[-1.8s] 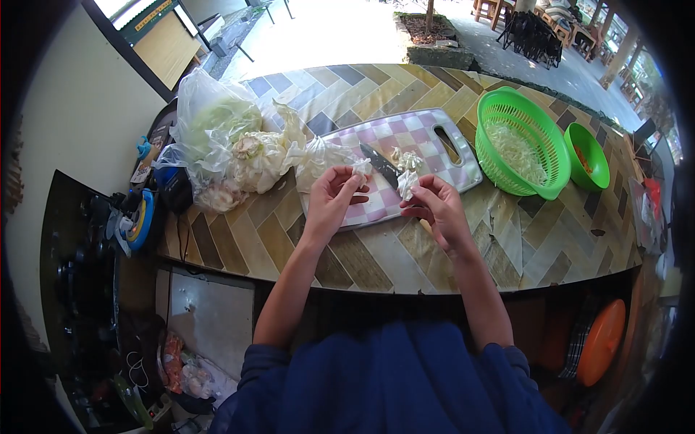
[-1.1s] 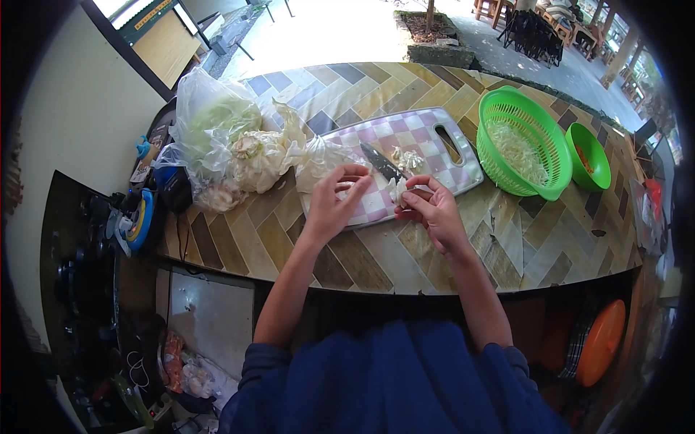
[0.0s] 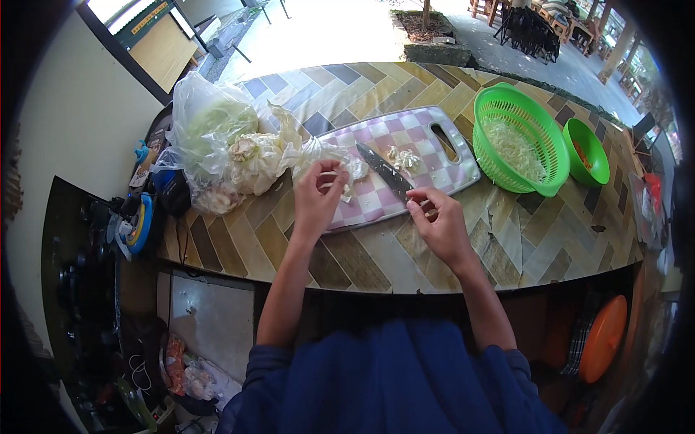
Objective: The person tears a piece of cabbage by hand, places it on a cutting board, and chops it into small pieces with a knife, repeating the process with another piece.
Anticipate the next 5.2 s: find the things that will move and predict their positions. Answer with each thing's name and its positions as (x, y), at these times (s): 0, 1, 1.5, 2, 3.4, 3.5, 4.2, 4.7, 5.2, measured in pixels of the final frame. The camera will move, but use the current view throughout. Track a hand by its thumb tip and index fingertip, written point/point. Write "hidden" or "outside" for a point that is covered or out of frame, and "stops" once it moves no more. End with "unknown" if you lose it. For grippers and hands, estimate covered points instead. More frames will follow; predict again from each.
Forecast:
kitchen knife with black and tan handle: (405, 191) (429, 190) (418, 203) (413, 205) (405, 193) (404, 200) (413, 193) (410, 207) (403, 199)
small torn cabbage piece: (346, 193) hidden hidden hidden (385, 181) (386, 177) (388, 176) (384, 176) (381, 179)
left hand: (346, 174)/(342, 166) (386, 182)/(382, 178) (393, 181)/(390, 177) (392, 186)/(391, 181) (385, 198)/(385, 182) stops
right hand: (410, 204)/(409, 196) (441, 221)/(440, 217) (434, 232)/(436, 224) (423, 232)/(431, 233) (417, 214)/(420, 230) (417, 221)/(422, 237) (420, 214)/(429, 222) (422, 229)/(429, 239) (411, 220)/(419, 227)

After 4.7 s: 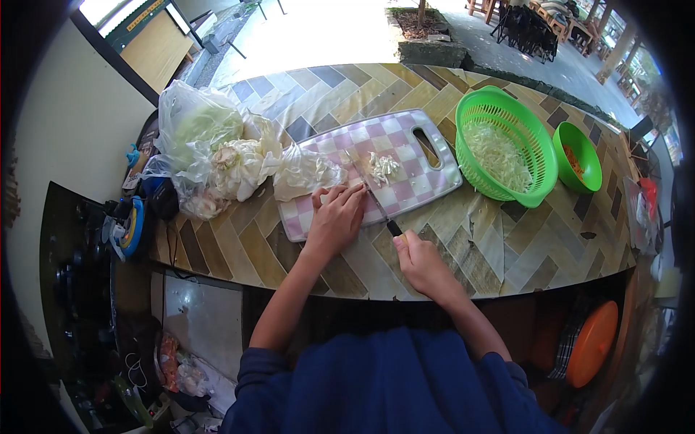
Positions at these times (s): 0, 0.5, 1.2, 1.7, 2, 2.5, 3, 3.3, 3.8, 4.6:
kitchen knife with black and tan handle: (386, 216) (379, 208) (379, 217) (385, 210) (380, 218) (373, 210) (396, 196) (383, 211) (377, 203) (383, 215)
small torn cabbage piece: (336, 175) (336, 175) (336, 175) (336, 175) (336, 175) (336, 175) (336, 175) (336, 175) (328, 181) (359, 187)
left hand: (361, 207)/(362, 190) (359, 208)/(361, 193) (359, 208)/(362, 195) (358, 210)/(362, 195) (360, 212)/(361, 197) (358, 210)/(360, 197) (370, 165)/(368, 159) (336, 163)/(333, 162) (334, 199)/(333, 195) (365, 204)/(362, 193)
right hand: (397, 238)/(405, 248) (386, 229)/(396, 235) (387, 239)/(396, 247) (394, 229)/(401, 242) (389, 240)/(397, 250) (379, 229)/(389, 234) (406, 220)/(411, 233) (396, 234)/(403, 245) (390, 223)/(394, 236) (395, 238)/(402, 249)

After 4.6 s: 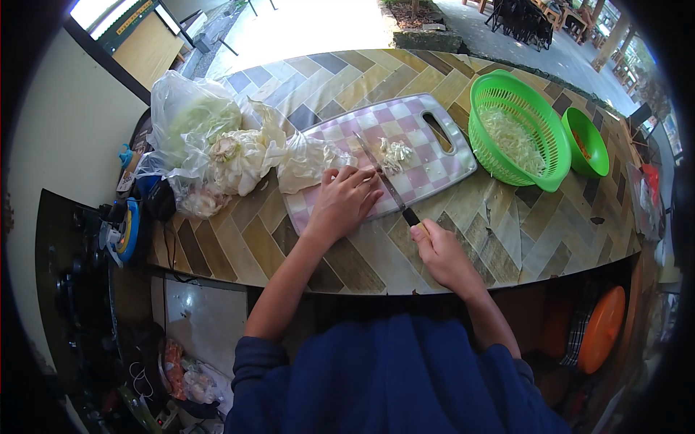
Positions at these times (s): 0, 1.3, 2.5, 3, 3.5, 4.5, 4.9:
kitchen knife with black and tan handle: (400, 203) (409, 182) (415, 196) (402, 200) (401, 202) (399, 203) (393, 188)
left hand: (380, 192)/(375, 181) (376, 153)/(368, 145) (367, 167)/(369, 160) (379, 174)/(373, 167) (378, 177)/(375, 173) stops
right hand: (415, 228)/(421, 239) (419, 210)/(427, 220) (427, 223)/(433, 233) (417, 224)/(424, 235) (411, 223)/(419, 234) (410, 226)/(418, 236) (404, 206)/(413, 219)

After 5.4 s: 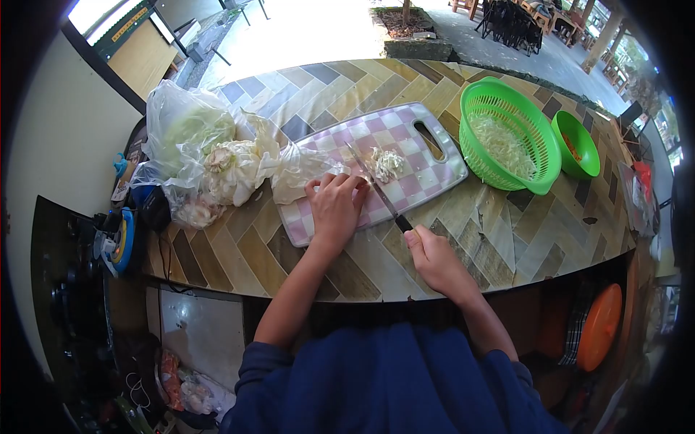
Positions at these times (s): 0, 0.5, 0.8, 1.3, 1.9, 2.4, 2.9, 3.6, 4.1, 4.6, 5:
kitchen knife with black and tan handle: (392, 210) (386, 204) (392, 192) (391, 213) (379, 192) (384, 208) (382, 192) (382, 210) (382, 196) (380, 210) (377, 200)
right hand: (408, 232)/(415, 246) (396, 222)/(406, 232) (404, 212)/(410, 225) (403, 233)/(412, 246) (389, 211)/(397, 221) (394, 228)/(404, 240) (391, 210)/(399, 222) (390, 231)/(400, 241) (393, 215)/(400, 228) (390, 231)/(399, 241) (387, 219)/(395, 231)

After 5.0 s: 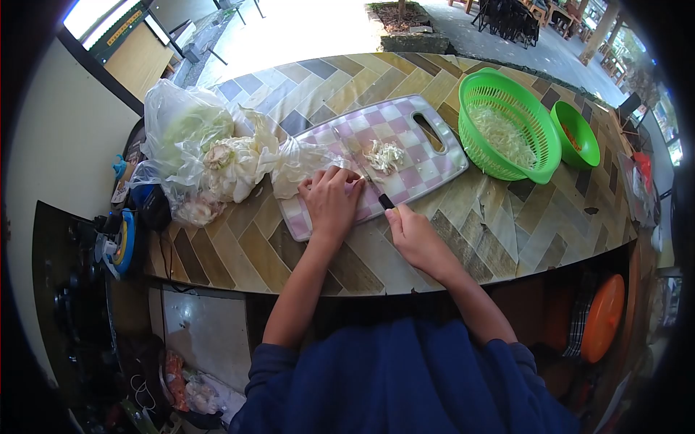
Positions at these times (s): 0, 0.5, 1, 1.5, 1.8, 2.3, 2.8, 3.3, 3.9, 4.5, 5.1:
kitchen knife with black and tan handle: (378, 192) (381, 203) (375, 196) (410, 174) (405, 182) (405, 198) (391, 187) (387, 186) (351, 191) (362, 179) (402, 178)
large pale cabbage leaf: (298, 167) (298, 167) (298, 167) (298, 167) (298, 167) (298, 167) (305, 163) (317, 168) (317, 165) (317, 169) (302, 166)
left hand: (361, 182)/(354, 180) (360, 183)/(355, 182) (358, 185)/(353, 182) (377, 156)/(368, 156) (392, 153)/(380, 143) (350, 131)/(347, 125) (333, 184)/(329, 174) (308, 168)/(307, 157) (309, 184)/(304, 175) (298, 152)/(298, 151) (348, 166)/(353, 146)
right hand: (388, 211)/(397, 223) (393, 224)/(402, 233) (383, 216)/(393, 221) (422, 204)/(433, 204) (420, 217)/(435, 209) (420, 227)/(424, 229) (406, 212)/(409, 218) (402, 212)/(404, 219) (363, 213)/(369, 216) (378, 204)/(380, 212) (414, 203)/(412, 215)

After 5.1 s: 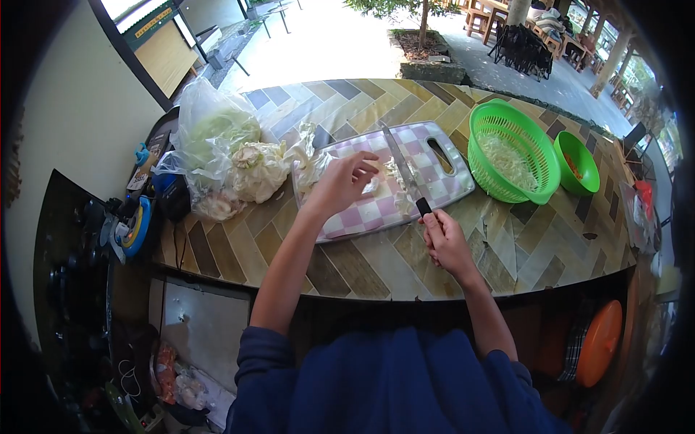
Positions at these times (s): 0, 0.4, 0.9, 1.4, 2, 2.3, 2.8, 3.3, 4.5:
kitchen knife with black and tan handle: (415, 192) (409, 192) (403, 185) (408, 194) (403, 207) (403, 210) (398, 198) (402, 204) (403, 207)
large pale cabbage leaf: (326, 174) (349, 178) (324, 171) stops
small cut cabbage leaf piece: (403, 202) (403, 202) (388, 198) (376, 181) (384, 181) stops
left hand: (367, 178)/(373, 161) (347, 182)/(336, 160) (393, 201)/(385, 188) (377, 179)/(373, 179) (382, 195)/(382, 187) stops
right hand: (424, 215)/(421, 226) (419, 215)/(414, 226) (411, 206)/(410, 218) (419, 216)/(415, 225) (414, 228)/(418, 231) (414, 231)/(422, 237) (406, 215)/(414, 222) (415, 221)/(421, 237) (415, 226)/(421, 238)

